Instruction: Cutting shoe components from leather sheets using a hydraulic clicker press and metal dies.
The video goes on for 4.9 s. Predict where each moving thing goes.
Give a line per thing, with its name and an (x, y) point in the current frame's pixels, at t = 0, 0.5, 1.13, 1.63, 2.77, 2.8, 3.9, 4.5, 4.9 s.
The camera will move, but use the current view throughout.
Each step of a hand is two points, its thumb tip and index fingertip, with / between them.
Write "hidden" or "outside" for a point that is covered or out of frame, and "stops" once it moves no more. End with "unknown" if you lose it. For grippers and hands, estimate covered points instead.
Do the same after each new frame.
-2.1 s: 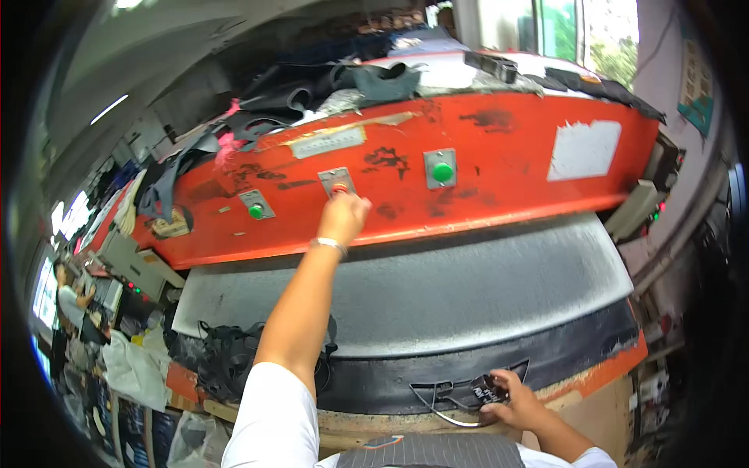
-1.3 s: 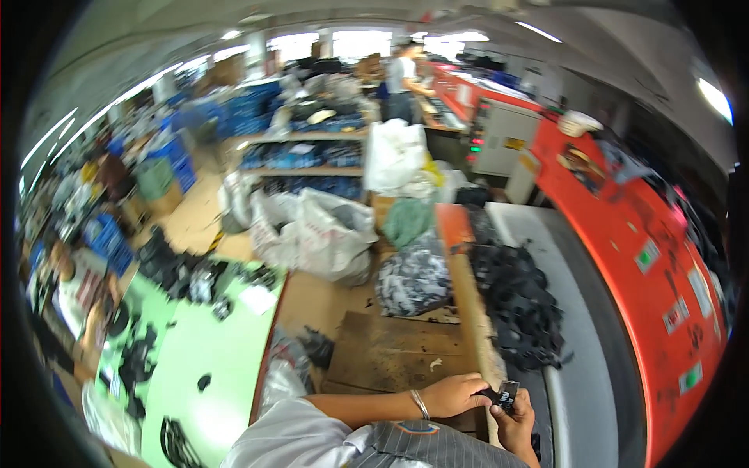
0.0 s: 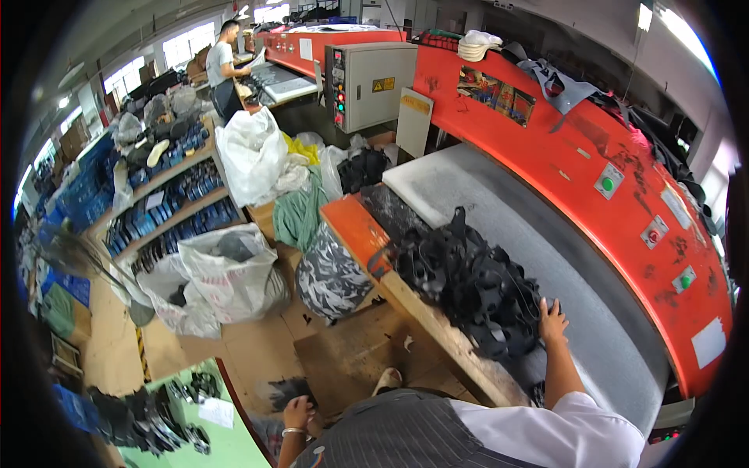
bundle of black leather scraps: (470, 284) (457, 255) (406, 192) (413, 204) (430, 237) (431, 237) (350, 163) (346, 158) (346, 158)
clear plastic scrap bag: (357, 173) (357, 173) (357, 173) (371, 197) (362, 213) (360, 209) (352, 162) (352, 192) (347, 166)
left hand: (305, 398)/(308, 400) (409, 263)/(399, 240) (411, 237)/(421, 237) (358, 153)/(354, 153) (372, 155)/(371, 149) (376, 143)/(374, 138) (309, 148)/(314, 151) (298, 152)/(305, 155) (302, 144)/(309, 146)
right hand: (541, 303)/(556, 301) (501, 327)/(528, 315) (407, 270)/(439, 241) (400, 265)/(447, 244) (405, 265)/(453, 250) (409, 265)/(457, 248) (339, 177)/(353, 160) (376, 165)/(380, 170) (361, 101)/(367, 91)

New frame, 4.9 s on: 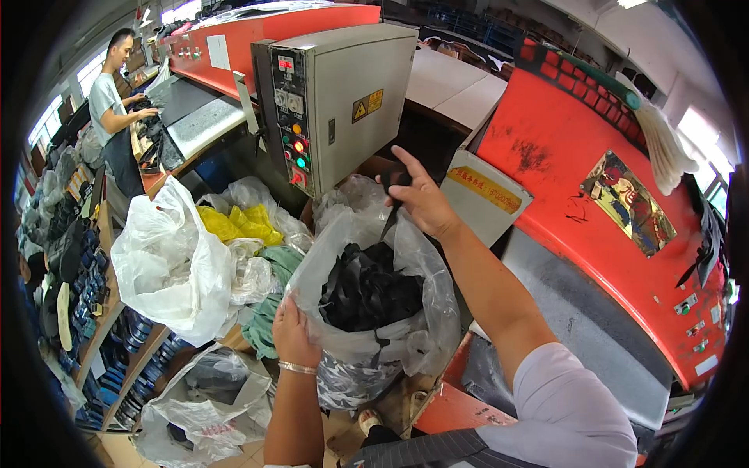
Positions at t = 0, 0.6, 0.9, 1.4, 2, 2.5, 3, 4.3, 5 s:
clear plastic scrap bag: (372, 298) (365, 294) (379, 263) (384, 268) (397, 274) (397, 274) hidden hidden hidden
left hand: (287, 295)/(299, 292) (271, 314)/(282, 305) (285, 230)/(293, 229) (283, 305)/(285, 300) (331, 388)/(327, 379) (508, 427)/(507, 422) (544, 428)/(551, 412) unknown
right hand: (393, 190)/(390, 155) (430, 283)/(433, 285) (467, 237)/(468, 207) (475, 218)/(474, 218) (471, 336)/(458, 322) (552, 428)/(555, 429) outside unknown

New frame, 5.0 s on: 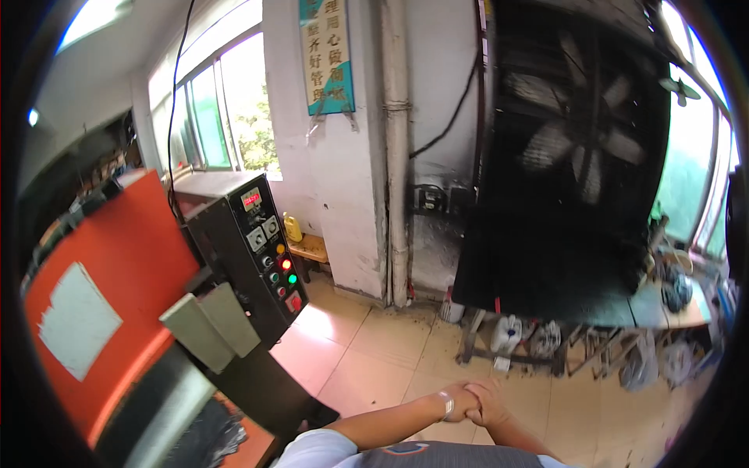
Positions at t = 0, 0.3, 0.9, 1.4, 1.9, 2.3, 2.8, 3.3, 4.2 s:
large black leather hide: hidden hidden hidden (122, 234) (122, 234) (122, 234) (122, 234) (100, 248) (92, 246)
left hand: (472, 419)/(489, 403) (412, 372)/(412, 368) (335, 302)/(333, 307) (290, 288)/(289, 293) (252, 282)/(251, 288) (209, 319)/(213, 326) (128, 280)/(127, 284) (112, 288)/(110, 291) (132, 286)/(130, 289)
right hand: (458, 405)/(463, 384) (488, 354)/(489, 353) (360, 226)/(357, 224) (327, 240)/(327, 240) (269, 235)/(270, 235) (213, 241)/(215, 243) (212, 269)/(212, 271) (156, 273)/(158, 274) (112, 261)/(119, 258)

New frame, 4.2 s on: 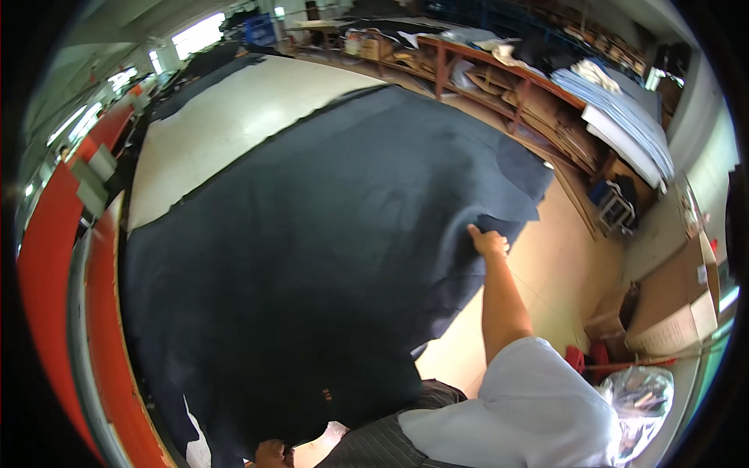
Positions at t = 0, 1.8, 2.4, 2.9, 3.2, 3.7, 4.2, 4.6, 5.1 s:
large black leather hide: (322, 263) (141, 398) (58, 346) (108, 245) (88, 369) (201, 288) (262, 305) (242, 306) (153, 311)
left hand: (288, 448)/(282, 440) (219, 416)/(224, 409) unknown
right hand: (472, 226)/(498, 235) outside (155, 378)/(168, 346) (139, 305)/(152, 296) (182, 272)/(183, 267) outside (312, 235)/(317, 238) (174, 384)/(181, 375) (73, 389)/(74, 385)

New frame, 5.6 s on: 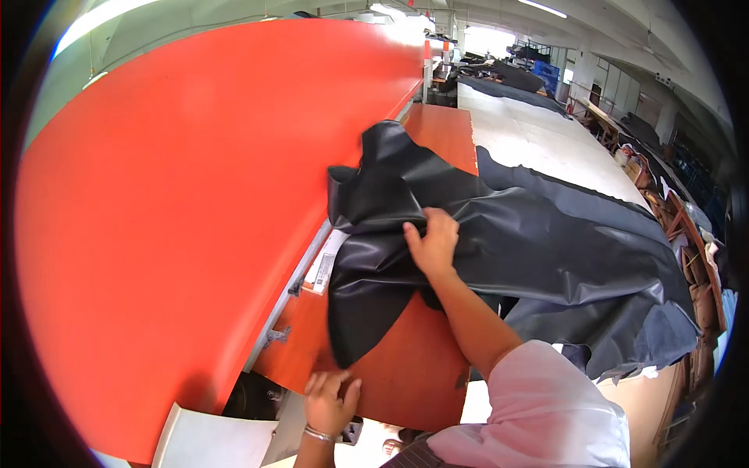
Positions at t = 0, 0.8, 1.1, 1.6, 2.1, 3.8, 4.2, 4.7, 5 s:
large black leather hide: (509, 246) (483, 250) (449, 236) (491, 247) (531, 283) hidden hidden hidden hidden
left hand: (357, 385)/(345, 375) (346, 377)/(336, 355) (352, 401)/(347, 376) (337, 360)/(326, 340) (398, 272)/(402, 267) outside outside (138, 446)/(142, 446) (101, 359)/(105, 358)
right hand: (399, 226)/(422, 214) (373, 170)/(371, 170) (278, 161)/(277, 157) (450, 254)/(450, 235) (500, 313)/(502, 310) outside outside (175, 428)/(179, 421) (150, 366)/(158, 363)

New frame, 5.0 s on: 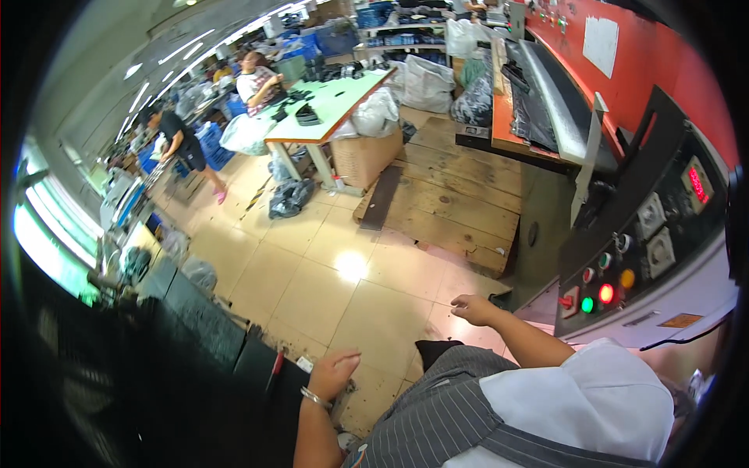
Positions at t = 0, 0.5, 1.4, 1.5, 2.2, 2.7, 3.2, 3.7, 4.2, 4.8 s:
large black leather hide: hidden hidden hidden hidden (584, 105) (583, 92) (583, 81) (590, 88) (573, 74) (575, 88)
left hand: (357, 360)/(357, 355) (346, 324)/(343, 315) (382, 140)/(385, 143) (386, 144)/(389, 147) (465, 79)/(466, 80) (508, 71)/(503, 71) (503, 72)/(502, 73) (543, 77)/(543, 82) (576, 110)/(587, 116) (578, 98)/(576, 101)
right hand: (452, 312)/(452, 304) (419, 115)/(419, 112) (511, 94)/(528, 90) (513, 94)/(529, 90) (590, 118)/(603, 118) (588, 134)/(598, 132) (579, 108)/(581, 110) (572, 114)/(572, 116) (521, 81)/(522, 82) (569, 115)/(574, 127)

